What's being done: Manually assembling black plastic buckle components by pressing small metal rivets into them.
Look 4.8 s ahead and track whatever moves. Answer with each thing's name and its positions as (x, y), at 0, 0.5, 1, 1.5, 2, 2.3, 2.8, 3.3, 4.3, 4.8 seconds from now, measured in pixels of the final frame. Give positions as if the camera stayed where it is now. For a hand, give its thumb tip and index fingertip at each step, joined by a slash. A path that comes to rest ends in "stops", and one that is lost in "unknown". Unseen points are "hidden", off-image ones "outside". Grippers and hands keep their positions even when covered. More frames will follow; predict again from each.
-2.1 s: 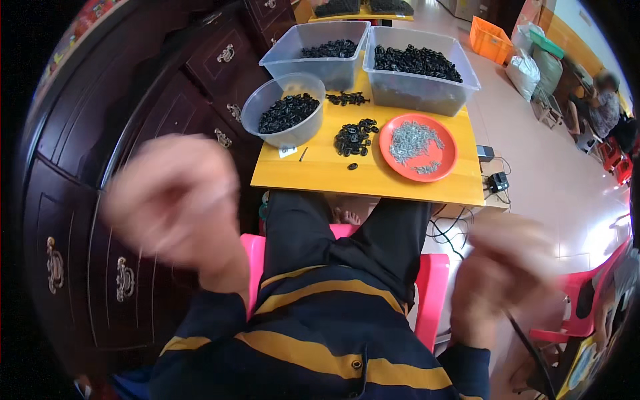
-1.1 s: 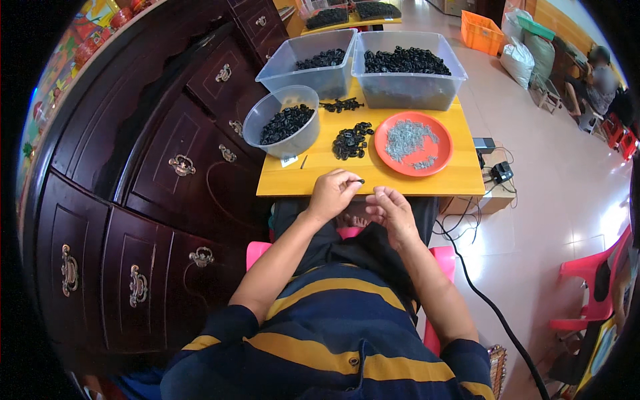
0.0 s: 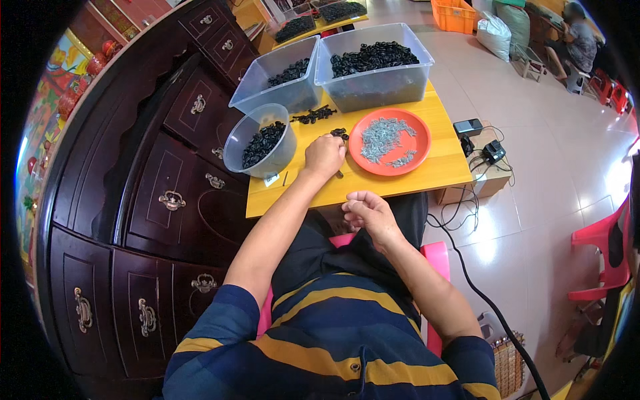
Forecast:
black plastic buckle insert: hidden (363, 188) hidden hidden hidden hidden hidden hidden (348, 210) (348, 210)
left hand: (344, 148)/(340, 147) (358, 189)/(357, 188) (366, 188)/(367, 185) (383, 163)/(381, 158) (389, 153)/(387, 153) (378, 164)/(373, 162) (341, 217)/(339, 213) (344, 216)/(343, 217) (337, 211)/(339, 213) (338, 212)/(340, 214)
right hand: (351, 202)/(349, 199) (365, 188)/(359, 194) (376, 186)/(372, 190) (363, 201)/(362, 194) (359, 196)/(358, 194) (367, 191)/(366, 191) (348, 211)/(349, 215) (350, 208)/(349, 212) (352, 209)/(347, 204) (351, 210)/(348, 206)

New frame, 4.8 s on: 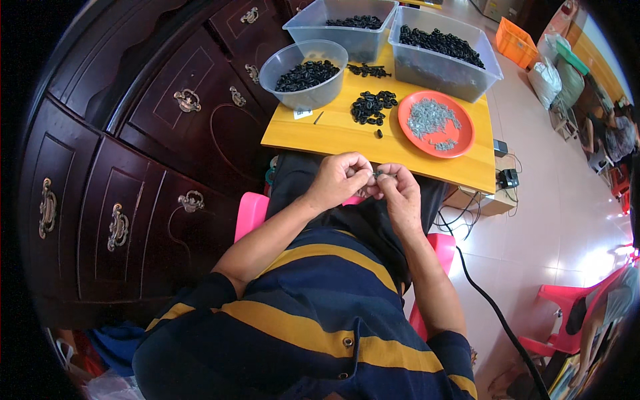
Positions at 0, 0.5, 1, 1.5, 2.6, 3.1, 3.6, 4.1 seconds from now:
black oval plastic buckle shell: (379, 133) (379, 133) (379, 133) (379, 133) (389, 168) (383, 168) (371, 163) hidden
black plastic buckle insert: (378, 174) (377, 174) (378, 174) (395, 165) (399, 165) (394, 166) stops
small silver metal rivet: (374, 173) (374, 173) (375, 174) hidden hidden hidden (380, 166) (385, 166)
left hand: (368, 172)/(370, 175) (370, 174)/(371, 176) (371, 173)/(372, 175) (370, 137)/(377, 126) (385, 170)/(387, 174) (379, 172)/(386, 168) (369, 170)/(374, 159) (361, 164)/(364, 159)
right hand: (382, 175)/(379, 170) (379, 176)/(377, 172) (379, 176)/(378, 172) (398, 167)/(397, 165) (404, 166)/(403, 162) (400, 167)/(399, 163) (390, 170)/(389, 165) (393, 169)/(393, 163)

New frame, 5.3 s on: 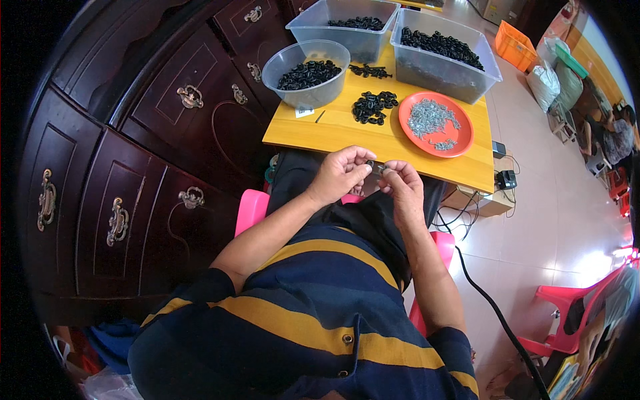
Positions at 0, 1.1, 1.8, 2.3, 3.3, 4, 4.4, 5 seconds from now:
right hand: (387, 171)/(386, 166) (383, 173)/(382, 169) (380, 175)/(379, 170) (378, 174)/(377, 171) stops

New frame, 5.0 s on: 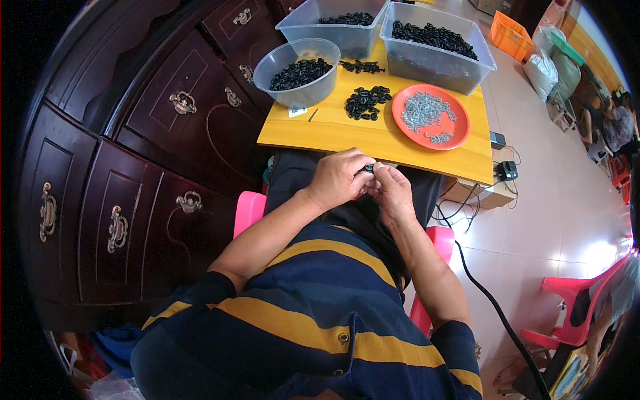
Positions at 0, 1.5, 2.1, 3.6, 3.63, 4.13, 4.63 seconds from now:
black oval plastic buckle shell: (368, 168) (363, 122) hidden hidden hidden hidden hidden
left hand: (370, 174)/(370, 164) (363, 129)/(365, 117) (344, 116)/(348, 108) (306, 71)/(308, 76) (306, 71)/(308, 76) (300, 71)/(299, 74) (302, 79)/(300, 82)
right hand: (377, 164)/(368, 169) (376, 161)/(370, 163) (348, 164)/(348, 165) (349, 174)/(349, 173) (350, 174)/(350, 173) (352, 176)/(351, 175) (352, 170)/(350, 168)

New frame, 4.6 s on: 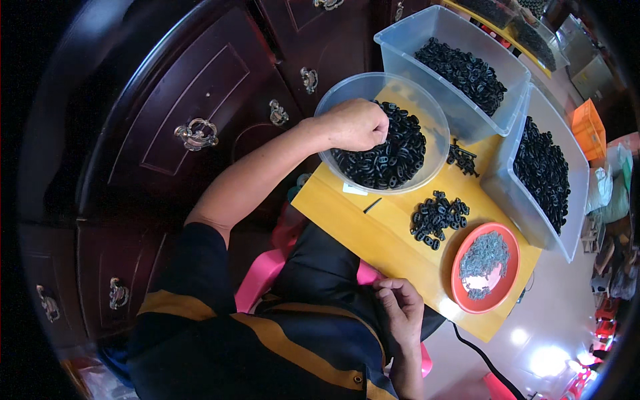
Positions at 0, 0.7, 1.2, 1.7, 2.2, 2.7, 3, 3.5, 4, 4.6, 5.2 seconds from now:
left hand: (380, 138)/(375, 138) (386, 140)/(385, 138) (384, 177)/(385, 172) (369, 125)/(363, 122) (377, 137)/(374, 137) (376, 143)/(373, 143) (378, 144)/(374, 144) (385, 144)/(391, 137) (386, 157)/(392, 153) (380, 152)/(389, 144) (385, 157)/(388, 156)
right hand: (382, 291)/(381, 287) (391, 268)/(389, 265) (389, 264)/(388, 261) (386, 265)/(388, 262) (388, 265)/(388, 261) (388, 266)/(389, 263) (389, 264)/(389, 262) (389, 263)/(389, 260) stops

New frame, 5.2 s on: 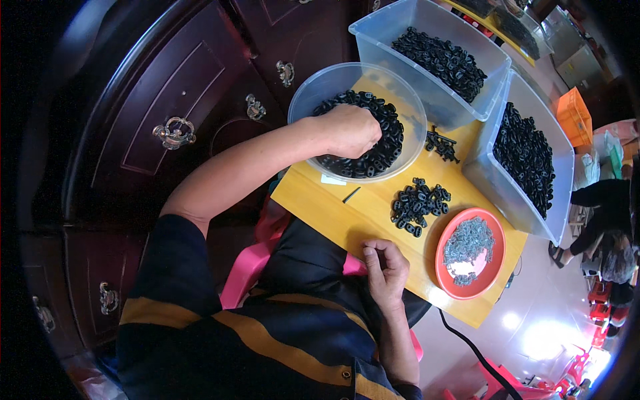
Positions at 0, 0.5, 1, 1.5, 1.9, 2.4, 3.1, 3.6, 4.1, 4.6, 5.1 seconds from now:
left hand: (364, 146)/(366, 145) (383, 130)/(377, 135) (403, 148)/(392, 154) (415, 204)/(407, 200) (397, 268)/(408, 265) (398, 258)/(410, 251) (437, 141)/(440, 134) (396, 236)/(406, 226) (423, 220)/(424, 214) stops
right hand: (369, 249)/(369, 246) (368, 249)/(368, 246) (368, 248)/(368, 245) (398, 246)/(387, 240) (429, 265)/(411, 252) (417, 260)/(409, 254) (368, 284)/(368, 280) (368, 286)/(369, 284) stops

